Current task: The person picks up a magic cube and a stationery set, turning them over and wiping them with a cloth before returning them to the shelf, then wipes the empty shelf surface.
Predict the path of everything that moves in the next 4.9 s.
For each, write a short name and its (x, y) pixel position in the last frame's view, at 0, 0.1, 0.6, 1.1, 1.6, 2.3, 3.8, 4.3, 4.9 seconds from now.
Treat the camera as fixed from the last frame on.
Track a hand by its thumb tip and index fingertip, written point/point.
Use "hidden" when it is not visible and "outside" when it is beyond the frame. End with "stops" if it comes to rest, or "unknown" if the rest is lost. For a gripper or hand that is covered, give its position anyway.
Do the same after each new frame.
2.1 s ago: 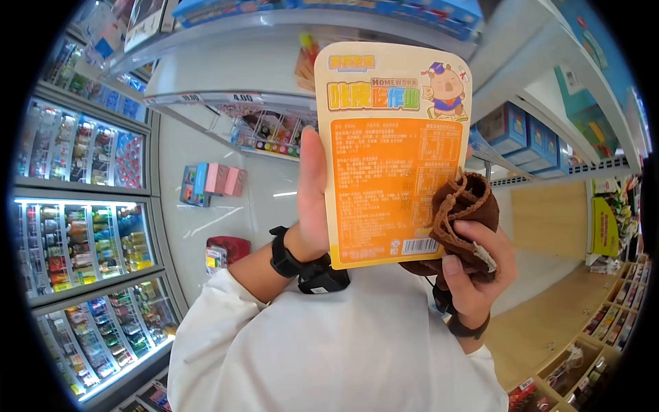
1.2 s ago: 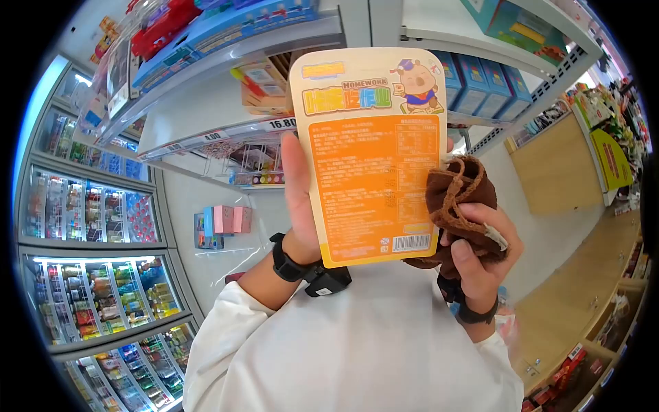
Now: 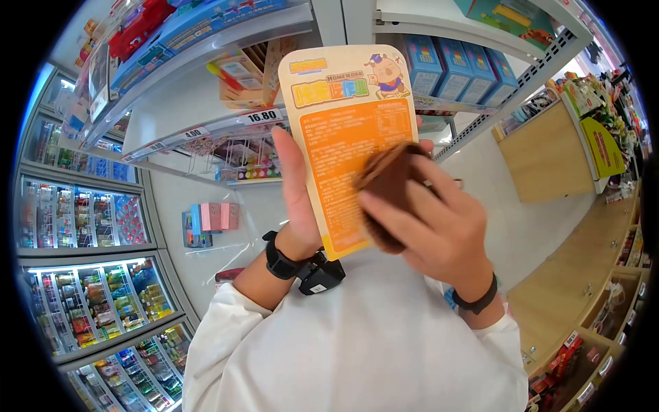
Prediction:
orange stationery blister pack with red and yellow pen: (350, 146) (349, 144) (343, 142) (326, 138) (324, 140) (325, 145) (415, 160) (418, 158) (428, 156)
brown cloth: (391, 191) (357, 196) (342, 187) (370, 206) (397, 237) (402, 237) (468, 195) (466, 194) (473, 195)
left hand: (262, 126)/(383, 101) (258, 127)/(384, 102) (252, 126)/(369, 99) (240, 121)/(362, 90) (230, 113)/(353, 76) (230, 114)/(353, 81) (377, 184)/(361, 129) (374, 182)/(367, 133) (383, 183)/(375, 134)
right hand: (400, 211)/(375, 193) (373, 222)/(347, 208) (363, 220)/(337, 205) (384, 232)/(356, 210) (408, 251)/(390, 248) (402, 258)/(397, 243) (486, 143)/(480, 123) (485, 143)/(482, 129) (494, 142)/(483, 132)

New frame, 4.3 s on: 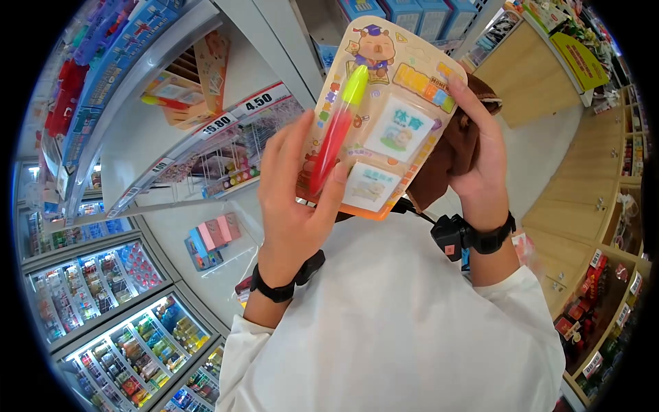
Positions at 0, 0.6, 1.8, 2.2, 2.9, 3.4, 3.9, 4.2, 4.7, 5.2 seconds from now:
orange stationery blister pack with red and yellow pen: (381, 122) (391, 116) (395, 136) (397, 130) (400, 124) (405, 128) (399, 128) (371, 115) (292, 149) (186, 148)
brown cloth: (451, 146) (459, 146) (460, 147) (459, 146) (467, 144) (466, 151) (438, 174) (405, 184) (338, 196) (202, 137)
left hand: (338, 165)/(310, 113) (349, 162)/(320, 110) (326, 170)/(328, 121) (327, 166)/(329, 119) (345, 162)/(331, 116) (365, 160)/(341, 114) (401, 191)/(341, 109) (391, 181)/(321, 105) (305, 200)/(251, 139) (196, 174)/(147, 150)
right hand: (457, 82)/(448, 65) (467, 78)/(451, 69) (465, 89)/(450, 73) (468, 84)/(453, 74) (475, 84)/(459, 75) (484, 82)/(448, 72) (474, 82)/(403, 75) (421, 93)/(350, 119) (304, 158)/(308, 158) (209, 141)/(201, 129)

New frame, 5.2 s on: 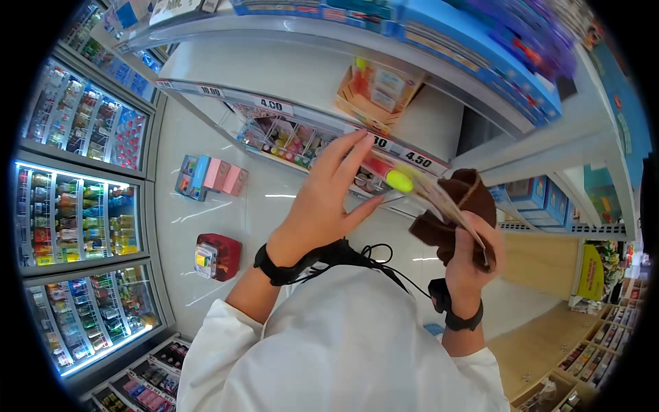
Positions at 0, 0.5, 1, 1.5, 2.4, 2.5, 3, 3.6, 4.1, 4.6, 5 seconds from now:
orange stationery blister pack with red and yellow pen: (420, 191) (382, 115) (386, 98) (389, 100) (372, 86) (369, 86) (366, 86) (375, 89) (375, 87) (394, 94) (394, 93)
brown cloth: (455, 214) (416, 135) (408, 137) (415, 136) (403, 131) (402, 133) (397, 125) (406, 122) (414, 125) (412, 210) (430, 245)
orange cardboard display box of stationery packs: (377, 95) (377, 95) (377, 95) (377, 95) (377, 95) (377, 95) (377, 95) (377, 95) (381, 99) (393, 106) (395, 102)
left hand: (374, 195)/(371, 134) (302, 124)/(300, 98) (309, 119)/(309, 101) (314, 93)/(319, 71) (335, 67)/(340, 61) (332, 69)/(339, 63) (330, 72)/(333, 68) (342, 68)/(346, 62) (344, 66)/(341, 57) (383, 127)/(349, 81) (406, 127)/(373, 84)
right hand: (458, 224)/(464, 212) (423, 146)/(421, 132) (418, 120)/(424, 113) (422, 107)/(433, 101) (406, 96)/(422, 92) (405, 100)/(418, 95) (399, 93)/(412, 88) (412, 89)/(421, 89) (429, 98)/(436, 98) (401, 193)/(404, 190) (428, 229)/(430, 224)

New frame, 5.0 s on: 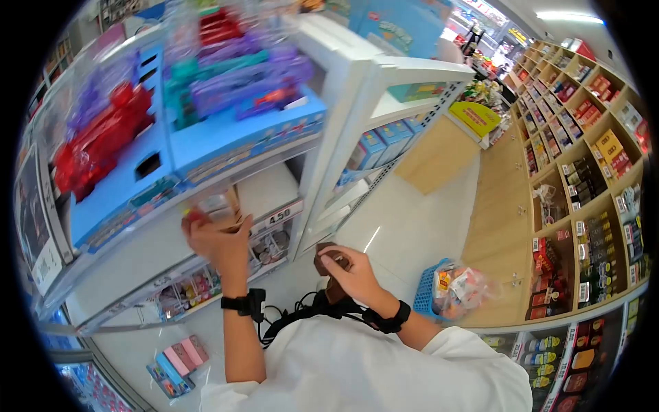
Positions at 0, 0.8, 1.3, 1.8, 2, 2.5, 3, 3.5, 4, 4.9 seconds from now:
orange stationery blister pack with red and yellow pen: (211, 211) (174, 255) (162, 271) (157, 264) (151, 268) (131, 286) (125, 284) (122, 281) (120, 281) (124, 311)
brown cloth: (332, 268) (328, 258) (297, 277) (282, 296) (276, 296) (268, 298) (154, 304) (152, 258) (193, 239) (208, 277)
orange cardboard display box of stationery packs: (218, 211) (188, 243) (181, 256) (176, 256) (171, 257) (167, 263) (165, 259) (159, 273) (160, 265) (181, 294)
left hand: (239, 222)/(194, 221) (198, 253)/(154, 246) (198, 281)/(150, 273) (192, 277)/(141, 268) (186, 278)/(135, 268) (165, 295)/(126, 277) (146, 304)/(124, 276) (150, 305)/(124, 278) (145, 301)/(122, 277) (163, 349)/(145, 318)
right hand: (319, 262)/(317, 258) (320, 252)/(316, 247) (287, 275)/(284, 267) (271, 286)/(269, 281) (266, 286)/(264, 281) (255, 287)/(254, 281) (174, 323)/(149, 317) (158, 276)/(141, 255) (170, 208)/(174, 209) (192, 263)/(194, 250)

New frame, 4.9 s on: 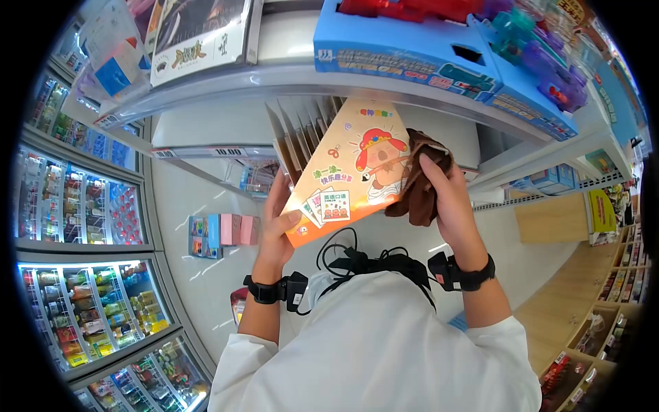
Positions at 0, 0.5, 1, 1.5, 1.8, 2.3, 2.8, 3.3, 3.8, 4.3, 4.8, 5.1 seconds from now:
orange stationery blister pack with red and yellow pen: (279, 144) (270, 199) (316, 247) (469, 311) (514, 320) (584, 285) hidden hidden hidden (602, 277) (551, 278) (530, 272)
brown cloth: (420, 177) (427, 219) (483, 273) (516, 350) (525, 361) (523, 377) (556, 370) (548, 360) (540, 369) (538, 392) (561, 346) (519, 386)
orange cardboard display box of stationery packs: (345, 170) (340, 207) (399, 261) (495, 323) (520, 332) (556, 324) (566, 321) (552, 305) (558, 318) (540, 338) (525, 322) (507, 319)
left hand: (297, 210)/(286, 167) (300, 269)/(288, 212) (329, 317)/(309, 260) (441, 376)/(433, 300) (480, 380)/(477, 297) (474, 345)/(493, 284) (516, 311)/(538, 295) (515, 281)/(532, 277) (528, 299)/(544, 299) (479, 322)/(503, 310) (465, 307)/(481, 282) (448, 296)/(452, 270)
right hand: (424, 155)/(417, 144) (442, 198)/(426, 168) (496, 243)/(484, 214) (520, 343)/(536, 275) (537, 354)/(545, 300) (548, 360)/(561, 319) (555, 389)/(581, 333) (572, 355)/(582, 320) (562, 366)/(571, 332) (537, 411)/(560, 349) (554, 371)/(559, 331) (547, 366)/(544, 337)

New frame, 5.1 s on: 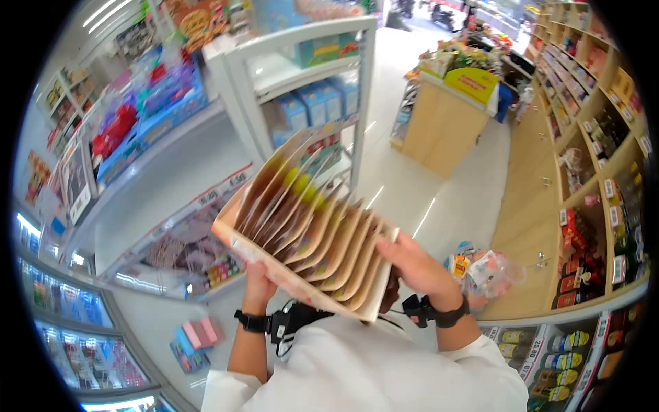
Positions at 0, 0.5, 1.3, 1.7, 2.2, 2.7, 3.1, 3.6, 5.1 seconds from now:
orange stationery blister pack with red and yellow pen: (266, 185) (268, 234) (214, 341) (197, 385) outside outside outside outside (182, 356)
brown cloth: (390, 288) (321, 281) (233, 262) (179, 333) (187, 380) (211, 392) (208, 396) (205, 393) (157, 330)
orange cardboard display box of stationery packs: (309, 237) (307, 252) (231, 328) (198, 369) (208, 400) (231, 406) (228, 408) (225, 405) (173, 341)
left hand: (252, 257)/(267, 240) (192, 261)/(237, 242) (181, 339)/(192, 326) (182, 382)/(190, 373) outside outside outside outside/(234, 411) (182, 360)/(184, 353)
right hand: (379, 235)/(365, 215) (377, 213)/(357, 204) (241, 264)/(233, 256) (177, 335)/(178, 327) (186, 382)/(188, 377) (211, 394)/(211, 390) (210, 399)/(209, 395) (207, 395)/(206, 392) (158, 334)/(159, 331)

